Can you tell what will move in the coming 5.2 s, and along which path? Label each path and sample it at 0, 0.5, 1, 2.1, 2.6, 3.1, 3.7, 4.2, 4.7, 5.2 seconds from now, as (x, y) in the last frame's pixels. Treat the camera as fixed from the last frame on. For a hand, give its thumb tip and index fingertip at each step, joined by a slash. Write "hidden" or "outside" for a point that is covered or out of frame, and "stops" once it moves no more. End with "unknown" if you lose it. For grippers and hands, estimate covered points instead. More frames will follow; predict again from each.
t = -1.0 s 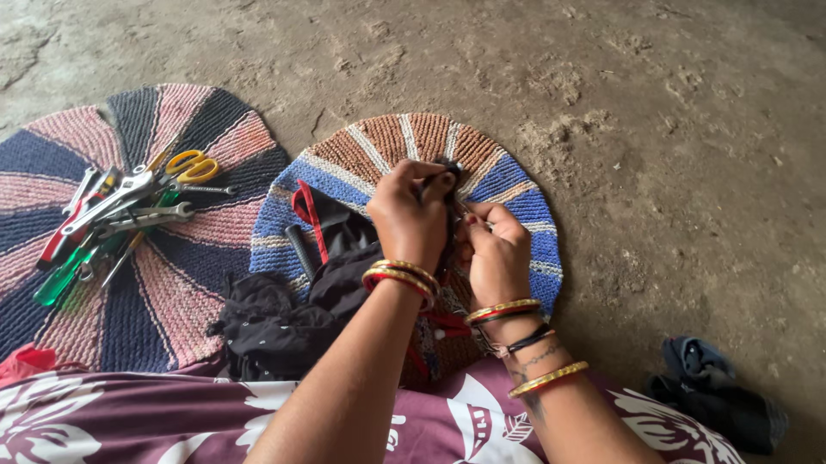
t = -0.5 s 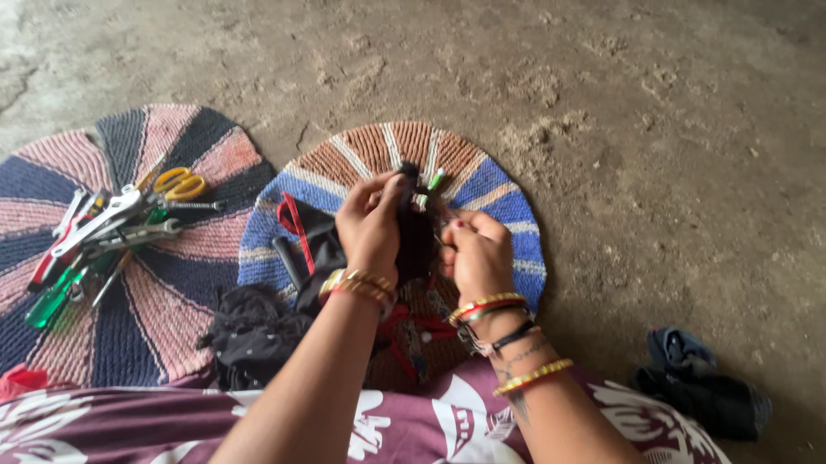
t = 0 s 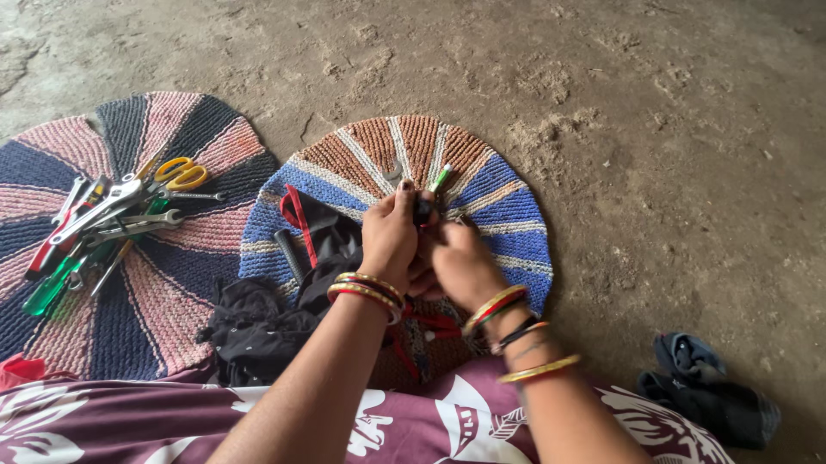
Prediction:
black dotted cloth: (294, 316) (322, 303) (318, 300) (301, 307) (306, 319) (267, 314) (267, 314) (267, 314) (319, 292) (334, 298)
silver combination wrench: (416, 200) (479, 214) (466, 250) (441, 251) (389, 240) (162, 188) (74, 189) (86, 224) (136, 222) (136, 222)
left hand: (407, 183)/(431, 195) (478, 238)/(473, 269) (443, 200)/(442, 196) (422, 199)/(434, 194) (391, 218)/(386, 227) (200, 211)/(210, 194) (123, 208)/(117, 192) (230, 201)/(229, 182) (390, 252)/(380, 231) (369, 272)/(368, 266)
right hand: (436, 237)/(436, 243) (495, 197)/(490, 200) (466, 206)/(457, 203) (447, 213)/(440, 213) (425, 201)/(421, 207) (256, 208)/(264, 197) (174, 217)/(187, 208) (269, 208)/(275, 201) (427, 207)/(432, 204) (426, 238)/(452, 208)

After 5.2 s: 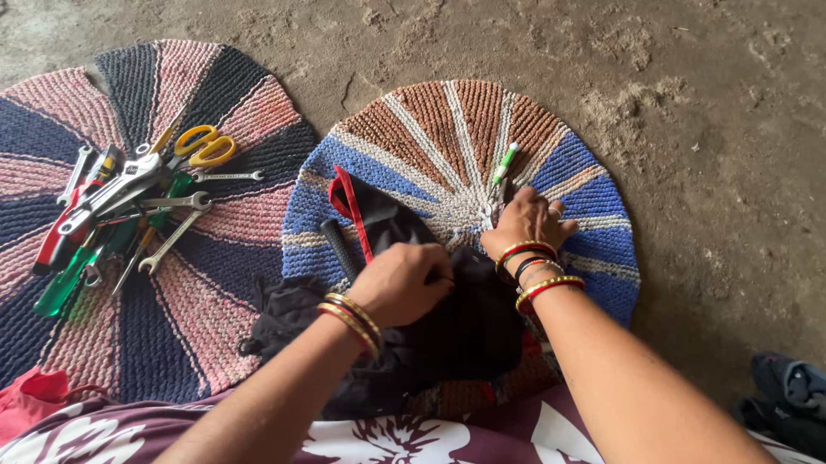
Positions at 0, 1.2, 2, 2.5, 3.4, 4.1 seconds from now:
black dotted cloth: (419, 329) (403, 355) (388, 306) (391, 297) (398, 296) (384, 300)
silver open-ended spanner: hidden (528, 232) (458, 243) hidden hidden (457, 227)
left hand: (446, 286)/(441, 276) (466, 263)/(456, 242) (444, 245)/(455, 244) (439, 215)/(441, 221) (434, 207)/(428, 214) (436, 223)/(416, 213)
right hand: (496, 236)/(527, 201) (522, 212)/(522, 214) (463, 265)/(458, 259) (462, 240)/(455, 243) (460, 226)/(452, 239) (485, 211)/(462, 219)

